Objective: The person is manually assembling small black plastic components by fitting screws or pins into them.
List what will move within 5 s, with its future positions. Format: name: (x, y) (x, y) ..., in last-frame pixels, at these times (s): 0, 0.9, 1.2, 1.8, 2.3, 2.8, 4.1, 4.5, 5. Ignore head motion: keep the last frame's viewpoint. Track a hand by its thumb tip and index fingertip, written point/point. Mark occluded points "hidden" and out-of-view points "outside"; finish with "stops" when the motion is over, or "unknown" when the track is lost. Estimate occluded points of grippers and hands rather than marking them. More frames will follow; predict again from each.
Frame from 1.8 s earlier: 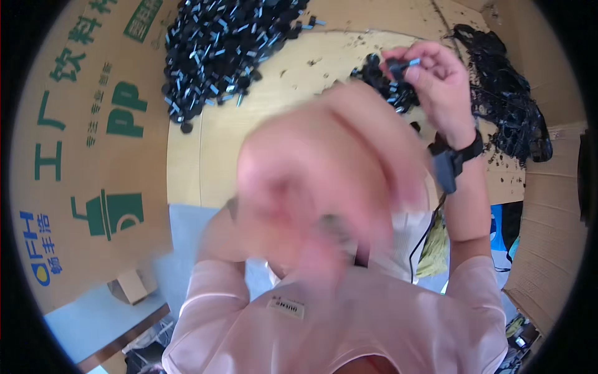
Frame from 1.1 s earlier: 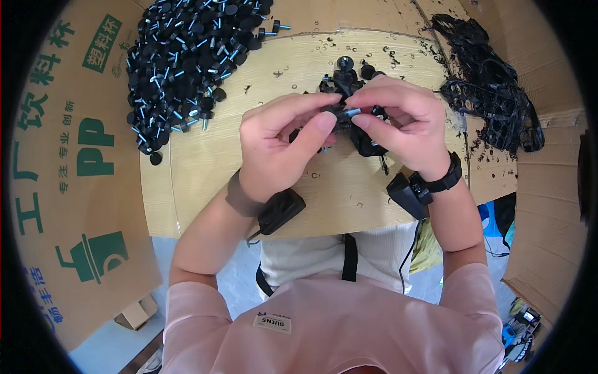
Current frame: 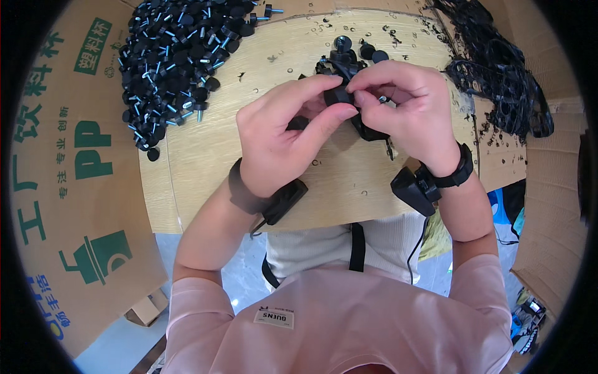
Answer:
black rubber foot with metal stud: (339, 95) (347, 91) (357, 97) (331, 76) (317, 66) (346, 96) (342, 96) (348, 101) (336, 94)
left hand: (334, 108)/(332, 80) (334, 106)/(344, 78) (336, 113)/(349, 102) (317, 93)/(314, 63) (308, 83)/(299, 56) (329, 112)/(324, 79) (339, 116)/(339, 79) (335, 117)/(346, 90) (326, 108)/(333, 77)
right hand: (358, 100)/(354, 87) (361, 83)/(352, 74) (360, 81)/(353, 86) (553, 66)/(546, 52) (352, 88)/(350, 37) (380, 93)/(373, 104) (363, 100)/(359, 86) (360, 100)/(361, 86) (361, 92)/(353, 77)

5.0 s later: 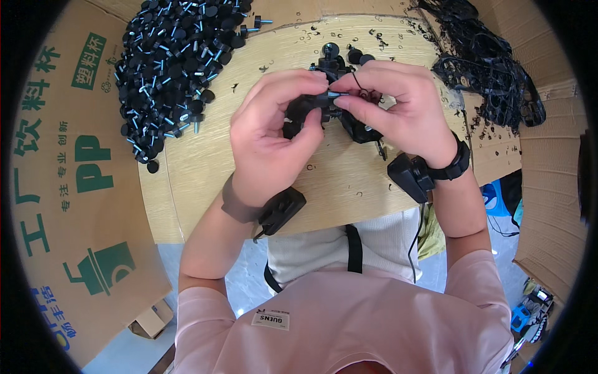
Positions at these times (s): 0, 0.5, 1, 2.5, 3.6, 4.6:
black rubber foot with metal stud: (324, 99) (332, 112) hidden hidden hidden hidden
left hand: (315, 114)/(320, 83) (325, 117)/(337, 96) (185, 25)/(169, 14) (335, 98)/(335, 52) (327, 103)/(315, 75) (311, 80)/(316, 75)
right hand: (348, 96)/(339, 82) (424, 80)/(426, 81) (518, 64)/(519, 50) (342, 64)/(336, 67) (350, 89)/(327, 52) (339, 99)/(330, 79)

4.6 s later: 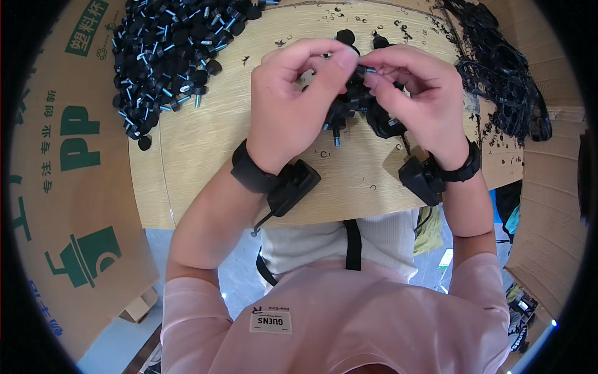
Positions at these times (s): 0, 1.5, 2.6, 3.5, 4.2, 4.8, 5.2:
black rubber foot with metal stud: (359, 70) (364, 69) (367, 79) (355, 72) (373, 82) (365, 65) (330, 43)
left hand: (342, 59)/(345, 56) (350, 67)/(346, 69) (353, 89)/(366, 63) (340, 61)/(345, 69) (362, 91)/(366, 70) (353, 83)/(360, 54) (324, 60)/(316, 31)
right hand: (369, 85)/(362, 62) (403, 62)/(397, 36) (389, 70)/(378, 67) (380, 84)/(373, 56) (384, 82)/(376, 70) (388, 56)/(372, 69) (501, 31)/(484, 23)

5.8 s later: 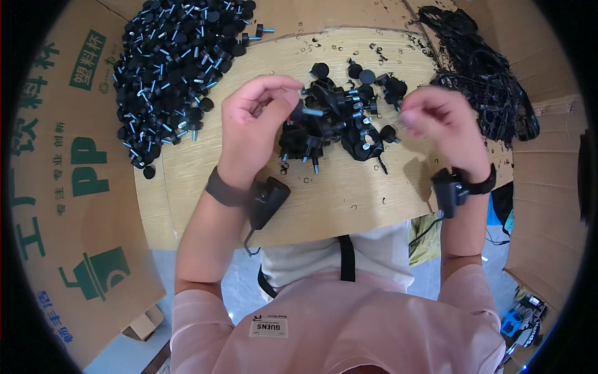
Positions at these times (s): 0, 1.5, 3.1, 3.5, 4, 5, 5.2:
black rubber foot with metal stud: (302, 110) (329, 105) (316, 90) (325, 100) (327, 100) (339, 108) (333, 106)
left hand: (287, 91)/(292, 79) (314, 108)/(315, 91) (310, 105)/(308, 79) (316, 111)/(319, 84) (317, 120)/(323, 106) (321, 125)/(331, 114) (324, 120)/(329, 95)
right hand: (408, 118)/(402, 112) (335, 114)/(329, 99) (405, 44)/(409, 30) (348, 106)/(340, 86) (353, 88)/(341, 81) (348, 109)/(343, 98) (348, 107)/(344, 98)

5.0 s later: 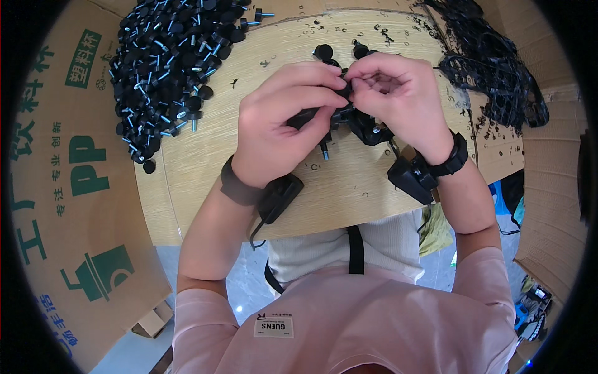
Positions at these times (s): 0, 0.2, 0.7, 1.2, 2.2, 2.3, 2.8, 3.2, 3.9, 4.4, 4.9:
black rubber foot with metal stud: (345, 90) (338, 87) (333, 85) (332, 83) (316, 70) (319, 75) (342, 96) hidden hidden hidden hidden
black rubber foot with metal stud: (323, 51) (323, 51) (323, 51) (323, 51) (323, 51) (323, 51) (323, 51) (323, 51) (320, 54) (296, 59) (314, 96)
left hand: (325, 109)/(336, 96) (329, 103)/(333, 75) (319, 101)/(324, 76) (325, 100)/(323, 72) (311, 89)/(300, 59) (315, 93)/(306, 64) (329, 114)/(321, 82) (168, 49)/(150, 43) (308, 64)/(329, 54) (304, 73)/(286, 46) (320, 116)/(310, 81)
right hand: (354, 91)/(348, 79) (353, 89)/(349, 79) (355, 73)/(341, 66) (347, 92)/(340, 75) unknown

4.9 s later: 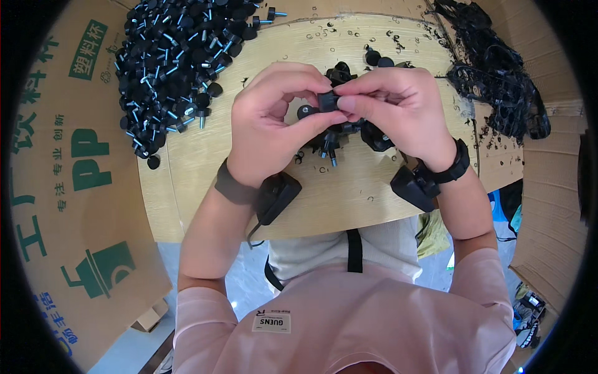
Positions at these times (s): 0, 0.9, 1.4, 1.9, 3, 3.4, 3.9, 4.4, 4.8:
black rubber foot with metal stud: (329, 102) (334, 85) (340, 91) (341, 91) (344, 99) (349, 94) (329, 81) (339, 92) (220, 35)
left hand: (332, 121)/(326, 86) (324, 100)/(322, 71) (338, 112)/(337, 72) (333, 113)/(329, 75) (334, 117)/(343, 99) (335, 118)/(331, 92) (323, 100)/(315, 70) (331, 116)/(318, 83) (233, 52)/(213, 33)
right hand: (346, 102)/(339, 91) (465, 35)/(477, 7) (359, 97)/(351, 79) (360, 98)/(353, 77) (358, 98)/(352, 90) (363, 95)/(353, 99) (567, 96)/(568, 90) (357, 119)/(353, 118) (461, 52)/(451, 46)

